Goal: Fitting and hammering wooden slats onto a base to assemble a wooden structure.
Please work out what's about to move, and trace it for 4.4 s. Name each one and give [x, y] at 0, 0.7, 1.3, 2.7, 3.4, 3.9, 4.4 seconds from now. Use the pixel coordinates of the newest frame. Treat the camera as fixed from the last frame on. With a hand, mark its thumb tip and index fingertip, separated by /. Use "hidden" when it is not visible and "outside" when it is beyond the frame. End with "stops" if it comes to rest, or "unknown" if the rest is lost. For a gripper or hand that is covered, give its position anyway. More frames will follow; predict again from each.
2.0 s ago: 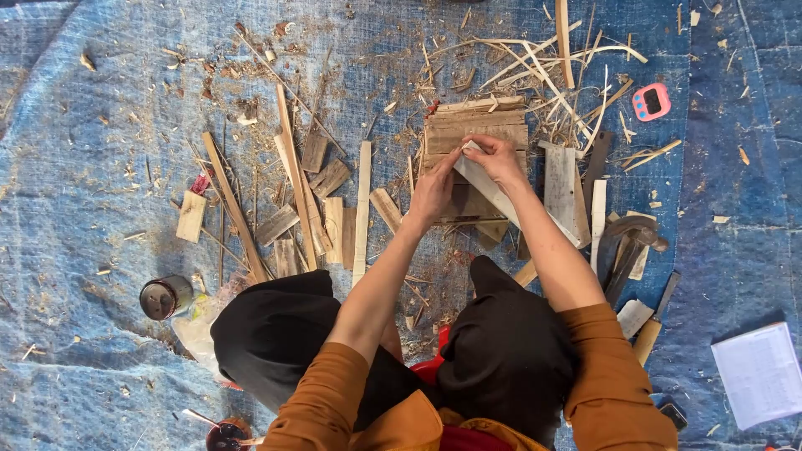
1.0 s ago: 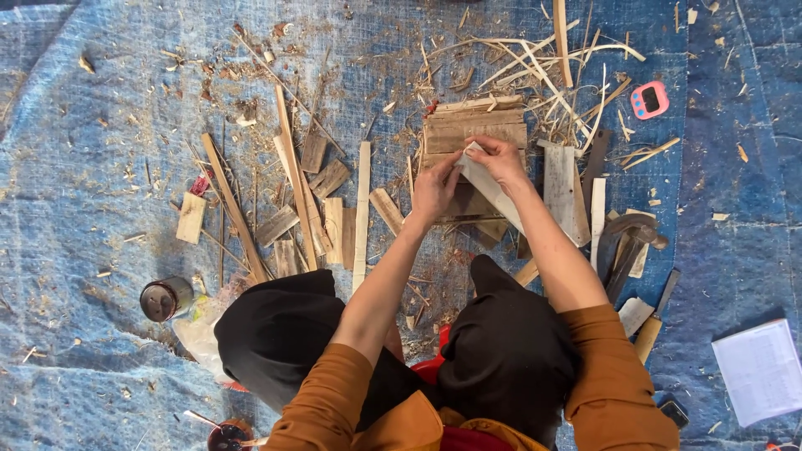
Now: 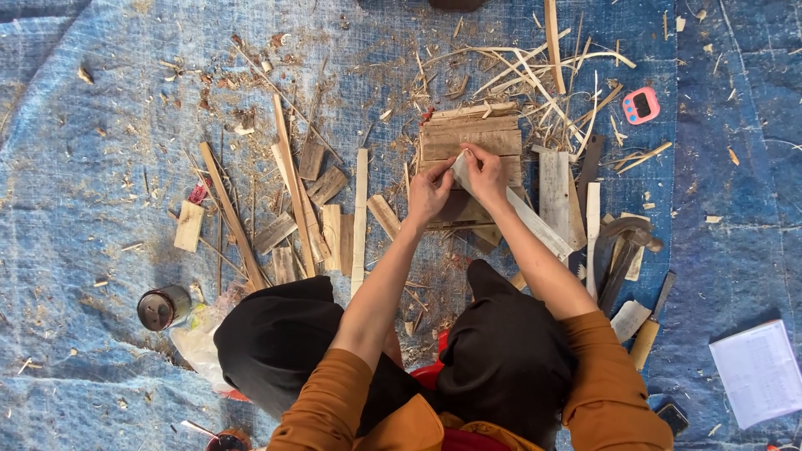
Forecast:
right hand: [469, 153]/[461, 146] [471, 156]/[460, 147] [469, 154]/[466, 149] [503, 231]/[502, 190] [505, 226]/[501, 185] [449, 357]/[450, 339] outside

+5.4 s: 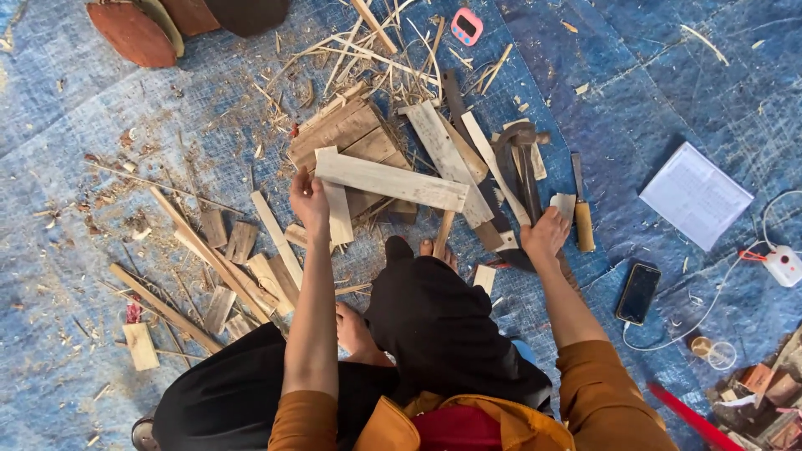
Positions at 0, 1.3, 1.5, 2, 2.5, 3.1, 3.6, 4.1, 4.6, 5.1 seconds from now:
long grey-white wooden slat: [392, 182] [392, 182] [392, 182] [373, 155] [360, 153] [371, 167] [377, 169] stops
short pale wooden slat: [336, 200] [347, 183] [347, 183] [343, 165] [341, 169] [328, 165] hidden hidden hidden [337, 192]
claw hammer: [528, 178] [563, 134] [547, 133] stops
left hand: [316, 179]/[302, 166] [310, 186]/[306, 174] [318, 186]/[315, 174] [358, 187]/[327, 173] [336, 187]/[330, 174] [340, 174]/[309, 148] [341, 177]/[325, 149] [340, 180]/[324, 144] [340, 176]/[337, 148] [341, 178]/[336, 149]
right hand: [527, 224]/[545, 213] [560, 172]/[573, 155] [480, 159]/[483, 139] [421, 182]/[407, 142] [416, 176]/[400, 135] [427, 189]/[408, 151] [430, 193]/[409, 155] [431, 186]/[409, 149] [433, 187]/[408, 147] [388, 183]/[370, 141]

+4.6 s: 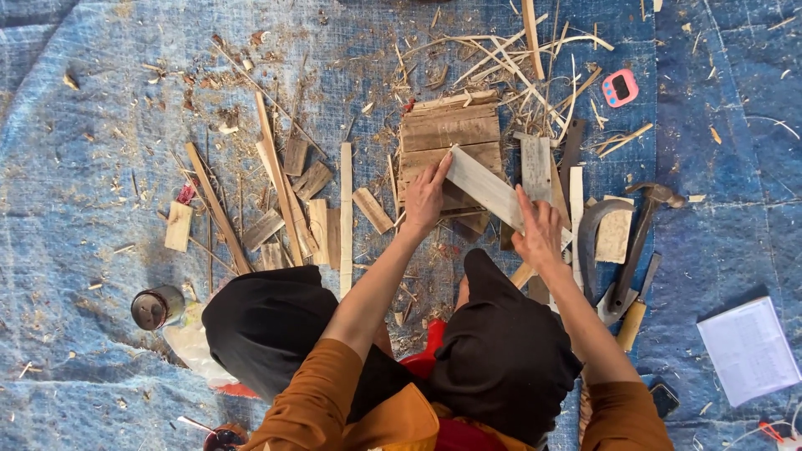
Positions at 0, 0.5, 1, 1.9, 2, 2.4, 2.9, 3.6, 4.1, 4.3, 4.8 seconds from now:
right hand: [517, 232]/[517, 186] [479, 208]/[488, 164] [462, 193]/[458, 147] [460, 191]/[456, 140] [460, 190]/[456, 140] [462, 191]/[457, 141] [460, 191]/[458, 141] [459, 186]/[461, 141] [539, 206]/[551, 183] [599, 255]/[607, 240] [577, 306]/[601, 309]

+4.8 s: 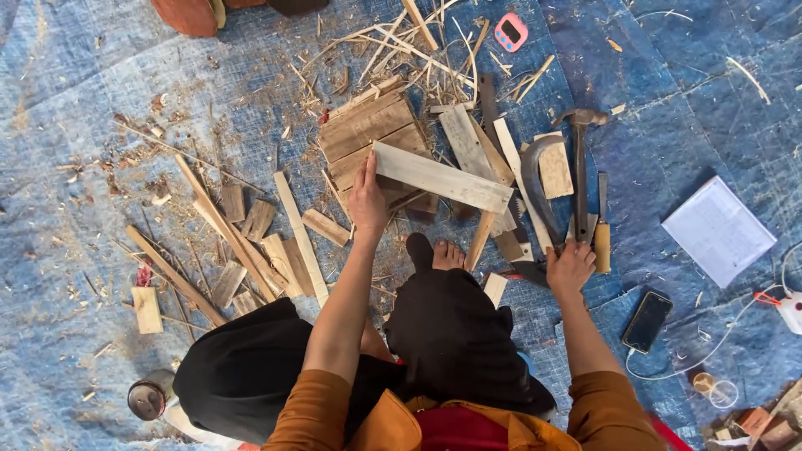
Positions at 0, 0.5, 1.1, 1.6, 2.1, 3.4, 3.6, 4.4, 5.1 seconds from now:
right hand: [547, 246]/[570, 240] [500, 199]/[515, 180] [393, 183]/[374, 139] [388, 183]/[366, 142] [384, 177]/[369, 136] [382, 175]/[368, 139] [384, 174]/[376, 135] [396, 166]/[393, 133] [574, 267]/[583, 256]

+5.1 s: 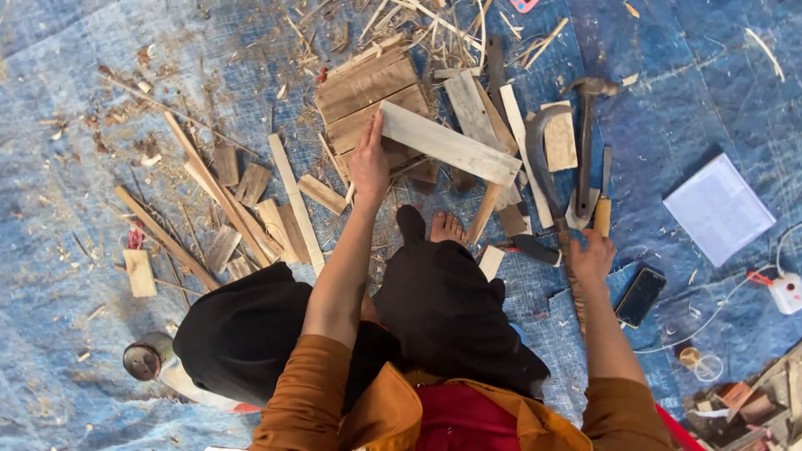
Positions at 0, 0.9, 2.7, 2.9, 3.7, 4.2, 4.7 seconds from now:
long grey-white wooden slat: [449, 145] [441, 141] [431, 122] [429, 129] [428, 135] [436, 135] [445, 142]
clear plastic bag: [186, 382] [186, 382] [186, 382] [186, 382] [202, 359] [209, 366] [187, 383]
left hand: [375, 143]/[380, 111] [374, 145]/[378, 112] [87, 262]/[55, 252] [184, 381]/[173, 380] [247, 342]/[246, 338] [269, 352]/[245, 355] [244, 383]/[220, 383]
right hand: [573, 241]/[582, 230] [463, 146]/[464, 133] [389, 120]/[375, 101] [388, 131]/[375, 112] [395, 136]/[373, 104] stops

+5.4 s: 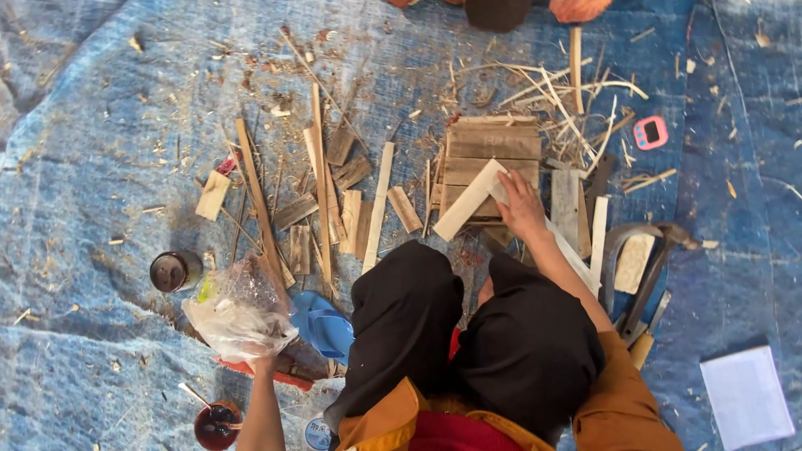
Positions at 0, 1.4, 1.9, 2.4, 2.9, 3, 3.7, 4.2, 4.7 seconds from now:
long grey-white wooden slat: [548, 234] [551, 237] [544, 221] [542, 223] [536, 226] [538, 224] [536, 220] [540, 227] [534, 222]
clear plastic bag: [241, 311] [240, 309] [240, 309] [240, 309] [240, 309] [236, 310] [276, 251] stops
left hand: [245, 368]/[236, 353] [226, 386]/[242, 385] [375, 153]/[388, 135] [387, 157]/[401, 141] [295, 343]/[303, 337] [276, 347]/[281, 343] [248, 296]/[243, 289] [474, 192]/[472, 187] [462, 204]/[460, 204]
right hand: [499, 202]/[500, 172] [503, 205]/[519, 175] [499, 196]/[518, 166] [495, 195]/[513, 167] [493, 200]/[510, 172] [494, 199]/[511, 171] [491, 199]/[510, 168] [489, 199]/[510, 169] [487, 195]/[504, 166]

